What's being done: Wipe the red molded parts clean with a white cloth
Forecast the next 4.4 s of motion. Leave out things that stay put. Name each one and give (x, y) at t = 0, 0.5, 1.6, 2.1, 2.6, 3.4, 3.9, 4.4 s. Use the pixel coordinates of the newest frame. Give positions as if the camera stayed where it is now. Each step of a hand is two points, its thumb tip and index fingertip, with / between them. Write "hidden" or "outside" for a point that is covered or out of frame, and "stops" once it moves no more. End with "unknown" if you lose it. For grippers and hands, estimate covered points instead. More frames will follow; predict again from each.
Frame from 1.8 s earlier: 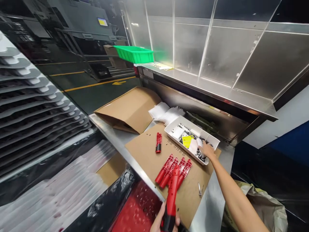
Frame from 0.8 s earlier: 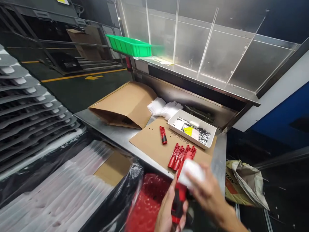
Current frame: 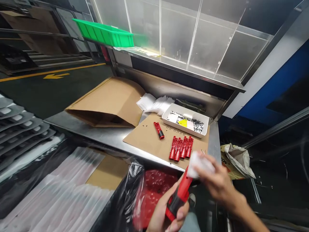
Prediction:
red molded part with black grip: (180, 193) (182, 191) (187, 191) (188, 193) (191, 189) (194, 184) (197, 188) (190, 188)
white wiping pad: (200, 166) (195, 170) (199, 161) (202, 166) (209, 159) (216, 159) (213, 161) (211, 172)
left hand: (179, 184)/(188, 196) (183, 192)/(181, 205) (186, 184)/(191, 194) (189, 187)/(195, 199) unknown
right hand: (200, 181)/(189, 171) (199, 184)/(187, 173) (196, 182)/(185, 170) (206, 177)/(194, 164) (207, 174)/(198, 161) (214, 175)/(208, 162) (211, 172)/(206, 159) (209, 174)/(201, 161)

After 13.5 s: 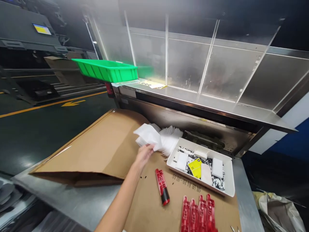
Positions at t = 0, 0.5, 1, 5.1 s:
thin white foam sleeve: (149, 136) (224, 201) outside hidden
left hand: (153, 142)/(154, 142) (231, 209)/(224, 201) outside unknown

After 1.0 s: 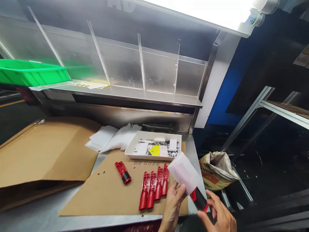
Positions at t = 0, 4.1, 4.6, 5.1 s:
red molded part with black grip: (123, 172) outside outside outside
white wiping pad: (173, 146) outside outside outside
left hand: (186, 184)/(185, 175) outside/(215, 231) outside outside
right hand: (200, 211)/(206, 193) outside/(217, 229) outside outside

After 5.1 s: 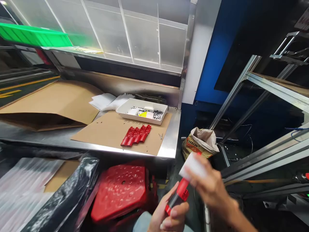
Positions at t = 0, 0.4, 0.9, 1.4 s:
white wiping pad: (193, 168) (191, 170) (185, 175) (182, 186)
left hand: (182, 185)/(179, 206) (182, 188)/(184, 206) (175, 186)/(188, 202) (179, 196)/(178, 212)
right hand: (195, 179)/(185, 169) (195, 181)/(184, 169) (189, 186)/(178, 171) (189, 182)/(179, 170)

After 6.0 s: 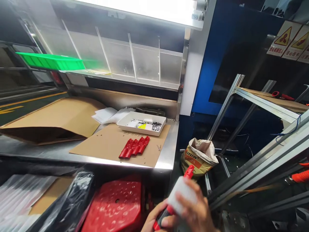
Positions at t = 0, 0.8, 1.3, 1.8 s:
red molded part with black grip: (174, 198) (177, 190) (158, 184) (120, 171)
white wiping pad: (182, 195) (177, 199) (195, 163) (164, 162)
left hand: (169, 199)/(166, 222) (179, 215)/(165, 181) (163, 204)/(160, 180) (123, 185)/(120, 164)
right hand: (189, 192)/(184, 177) (185, 193)/(178, 180) (194, 163)/(193, 153) (163, 158)/(166, 155)

